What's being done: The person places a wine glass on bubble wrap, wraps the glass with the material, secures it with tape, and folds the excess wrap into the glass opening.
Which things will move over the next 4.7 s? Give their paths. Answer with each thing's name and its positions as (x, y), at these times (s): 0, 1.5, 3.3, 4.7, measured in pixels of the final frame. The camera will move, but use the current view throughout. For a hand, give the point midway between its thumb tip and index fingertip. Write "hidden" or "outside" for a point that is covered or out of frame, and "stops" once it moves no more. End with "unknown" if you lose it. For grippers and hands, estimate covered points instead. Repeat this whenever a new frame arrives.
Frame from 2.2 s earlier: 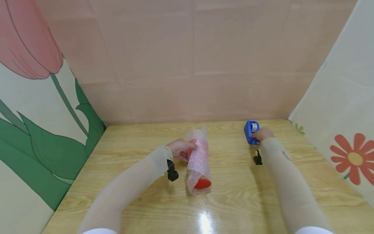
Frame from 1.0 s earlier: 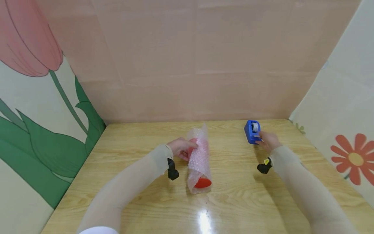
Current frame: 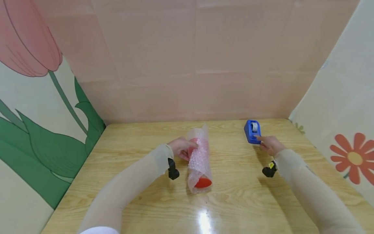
piece of clear tape: (257, 136) (258, 141) (198, 139) (199, 141)
right hand: (267, 139) (266, 146) (204, 141) (209, 142)

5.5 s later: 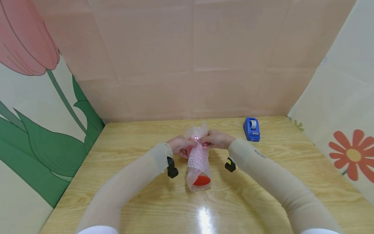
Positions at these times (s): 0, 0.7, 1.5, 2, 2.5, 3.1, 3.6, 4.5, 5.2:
red wine glass in pink bubble wrap: (198, 159) (198, 158) (198, 158) (199, 158) (199, 158) (199, 158) (200, 158) (200, 158) (202, 123)
left hand: (202, 147) (202, 148) (201, 143) (203, 142) (201, 144) (201, 144) (202, 145) (203, 146) (203, 119)
right hand: (207, 143) (207, 144) (208, 145) (207, 145) (207, 145) (208, 145) (208, 145) (209, 145) (215, 119)

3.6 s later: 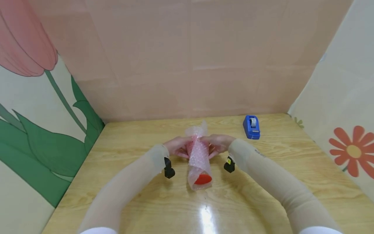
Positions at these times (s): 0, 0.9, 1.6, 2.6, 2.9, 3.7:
red wine glass in pink bubble wrap: (199, 157) (199, 157) (201, 122) (201, 128) (200, 129) hidden
left hand: (201, 143) (202, 145) (202, 117) (206, 124) (205, 124) unknown
right hand: (208, 144) (208, 143) (214, 117) (216, 122) (214, 124) unknown

